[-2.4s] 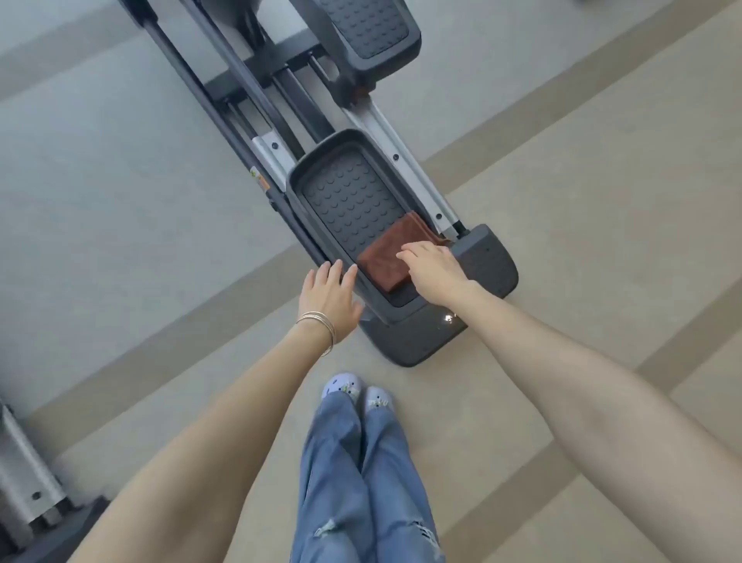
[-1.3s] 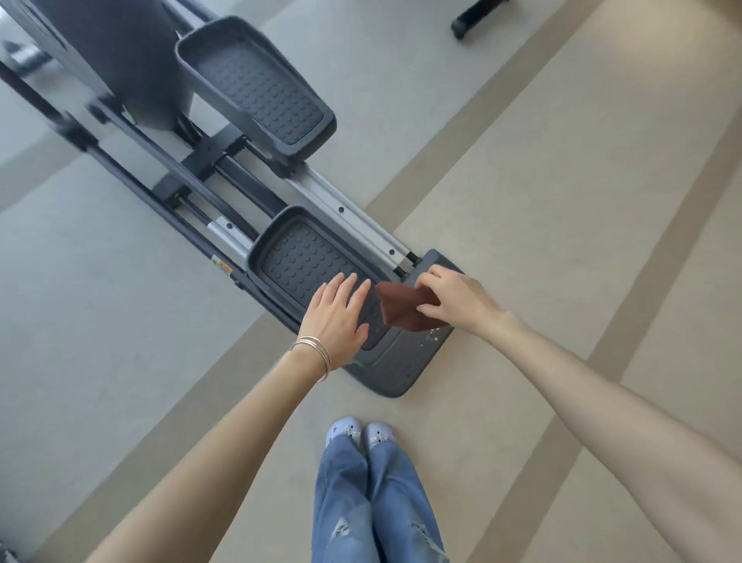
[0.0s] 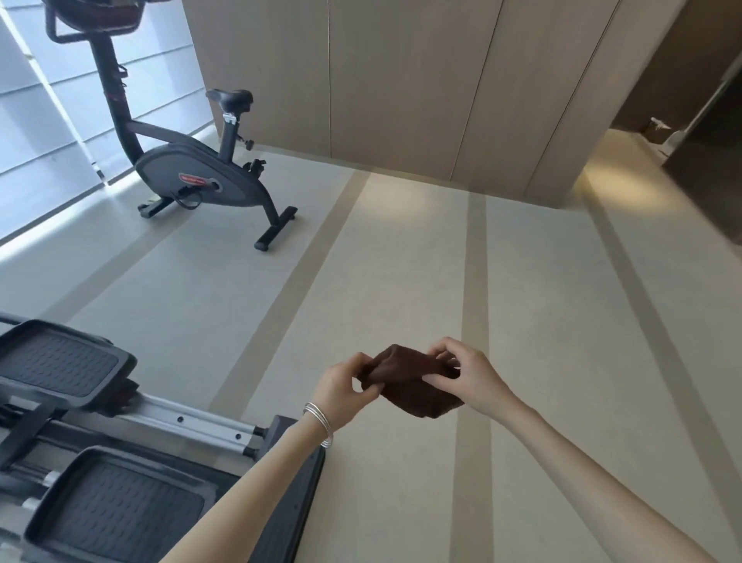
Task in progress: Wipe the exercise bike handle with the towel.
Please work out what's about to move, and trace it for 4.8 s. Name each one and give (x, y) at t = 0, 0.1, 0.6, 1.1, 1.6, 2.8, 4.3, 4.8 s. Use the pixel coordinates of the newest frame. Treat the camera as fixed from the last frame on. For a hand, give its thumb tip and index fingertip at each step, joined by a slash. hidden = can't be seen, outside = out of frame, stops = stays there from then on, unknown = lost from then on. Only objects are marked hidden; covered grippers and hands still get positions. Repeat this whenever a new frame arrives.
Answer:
brown towel: (413, 381) (419, 373) (406, 315) (394, 217) (379, 154) (269, 95) (156, 37) (135, 8)
left hand: (377, 386)/(373, 374) (393, 375)/(391, 364) (387, 312)/(385, 305) (334, 248)/(335, 235) (334, 183)/(333, 172) (233, 103)/(226, 97) (123, 42)/(116, 28) (102, 10)/outside
right hand: (424, 377)/(428, 363) (435, 378)/(435, 355) (400, 311)/(402, 296) (389, 217)/(389, 202) (375, 151)/(371, 141) (261, 88)/(258, 80) (149, 27)/(147, 20) outside

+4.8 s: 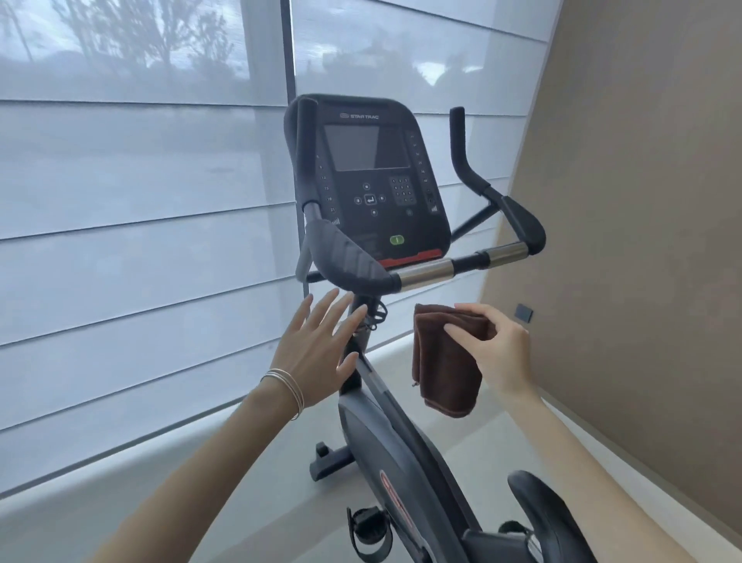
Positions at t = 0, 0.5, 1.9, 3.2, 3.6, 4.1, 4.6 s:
brown towel: (448, 359) (441, 263) (421, 266) (433, 283) (422, 287) (433, 309) (421, 309)
left hand: (360, 349)/(362, 302) (368, 285)/(366, 247) (379, 278)/(368, 265) (387, 283)/(375, 267) stops
right hand: (447, 324)/(456, 305) (439, 234)/(451, 221) (417, 258)/(424, 246) (433, 299)/(427, 287) (421, 302)/(415, 290) (421, 323)/(436, 300) (409, 310)/(423, 296)

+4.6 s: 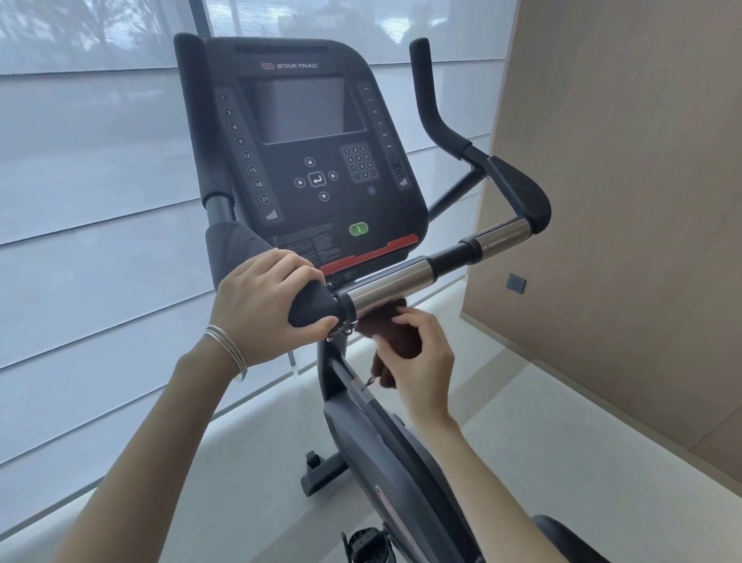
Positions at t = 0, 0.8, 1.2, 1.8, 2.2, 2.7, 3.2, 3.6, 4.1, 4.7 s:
brown towel: (391, 337) (427, 263) (404, 252) (420, 252) (409, 265) (402, 265) (393, 267) (383, 274) (362, 282) (348, 264)
left hand: (333, 312)/(317, 283) (335, 313)/(319, 283) (334, 315)/(313, 279) (331, 312)/(311, 282) (329, 311)/(305, 291) (332, 312)/(305, 295) (332, 311)/(309, 295) (309, 305)/(315, 284) (223, 282)/(287, 263) (229, 274)/(273, 265)
right hand: (374, 339)/(392, 316) (417, 260)/(424, 238) (393, 255)/(397, 242) (413, 259)/(419, 243) (405, 264)/(413, 250) (396, 269)/(404, 256) (392, 274)/(391, 258) (380, 289)/(375, 267) (359, 295)/(359, 277) (334, 270)/(348, 274)

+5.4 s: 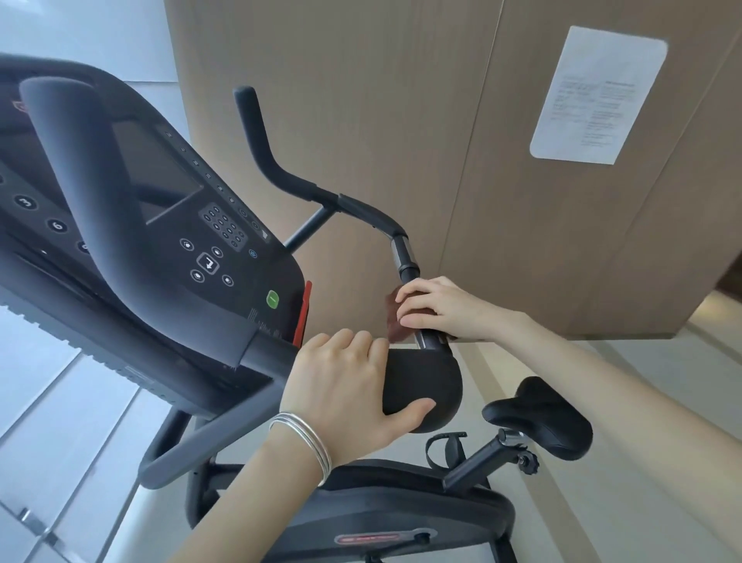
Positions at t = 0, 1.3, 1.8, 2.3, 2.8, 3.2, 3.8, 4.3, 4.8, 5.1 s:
brown towel: (403, 316) outside outside (717, 293) (639, 266) (566, 244) (474, 233) (436, 226) (434, 223) (416, 235)
left hand: (436, 391)/(379, 372) outside (723, 341)/(705, 315) (667, 306)/(649, 285) (625, 284)/(596, 268) (583, 256)/(544, 259) (488, 260)/(472, 244) (463, 250)/(450, 235) (455, 262)/(445, 244) (437, 285)/(425, 265)
right hand: (401, 319)/(396, 326) outside outside (710, 291)/(704, 282) (639, 271)/(635, 262) (570, 250)/(565, 242) (478, 238)/(474, 231) (438, 232)/(436, 223) (436, 231)/(434, 222) (419, 245)/(420, 236)

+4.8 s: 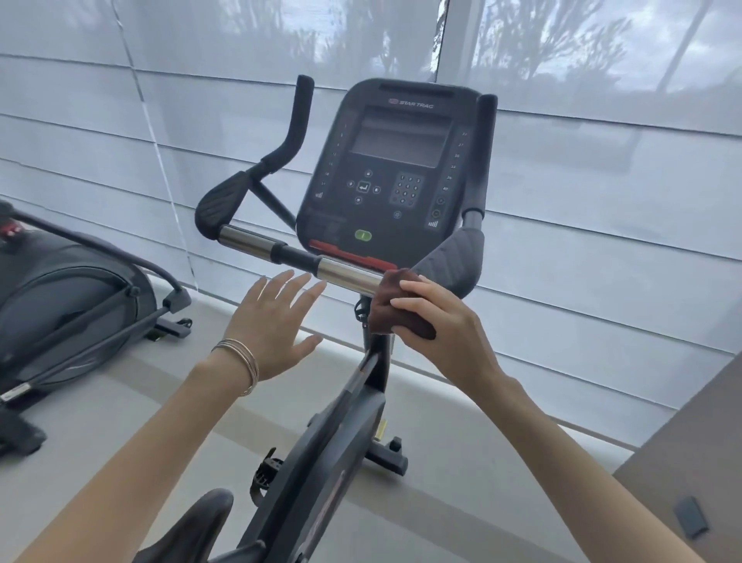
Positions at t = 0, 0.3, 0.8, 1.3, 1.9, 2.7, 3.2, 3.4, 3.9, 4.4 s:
brown towel: (398, 304) (379, 284) (344, 267) (352, 271) (364, 275) (330, 268) (354, 270) (366, 279) (379, 263) (373, 261)
left hand: (324, 330)/(322, 275) (302, 299)/(300, 249) (300, 284)/(304, 253) (299, 286)/(306, 249) (305, 287)/(306, 251) (305, 286)/(305, 252) (308, 285)/(306, 251) (307, 286)/(306, 250) (308, 290)/(302, 254) (304, 295)/(297, 260)
right hand: (399, 327)/(398, 303) (381, 308)/(376, 288) (344, 289)/(339, 272) (358, 292)/(350, 275) (367, 288)/(362, 276) (331, 282)/(325, 272) (358, 286)/(351, 274) (374, 294)/(365, 284) (374, 270)/(363, 262) (371, 266)/(359, 260)

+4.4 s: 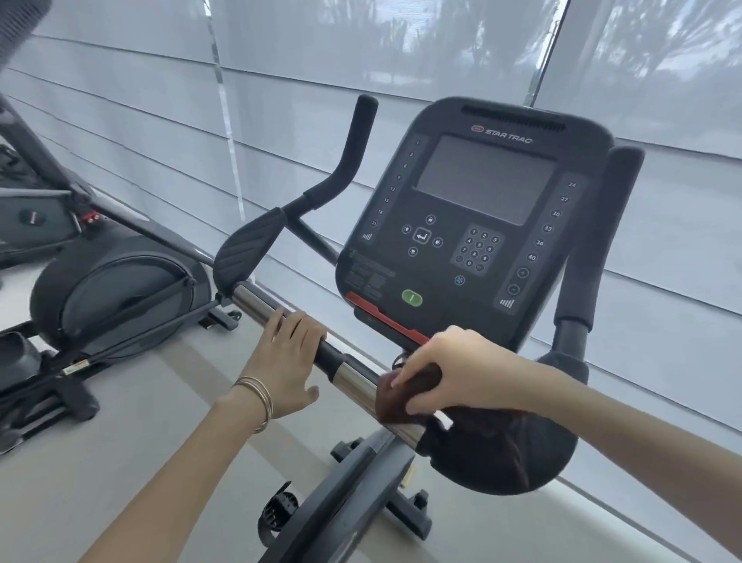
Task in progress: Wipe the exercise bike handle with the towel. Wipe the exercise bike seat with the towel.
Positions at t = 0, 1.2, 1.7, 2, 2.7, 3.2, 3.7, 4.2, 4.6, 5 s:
brown towel: (408, 394) (379, 501) (394, 476) (343, 429) (299, 416) outside outside outside outside outside
left hand: (319, 388)/(318, 339) (322, 379)/(327, 331) (323, 379)/(326, 334) (322, 379)/(326, 333) (312, 371)/(324, 330) (232, 558)/(258, 477) outside outside outside outside
right hand: (402, 406)/(389, 383) (380, 516)/(380, 504) (396, 469)/(406, 469) (342, 424)/(352, 419) (305, 409)/(308, 403) outside outside outside outside outside

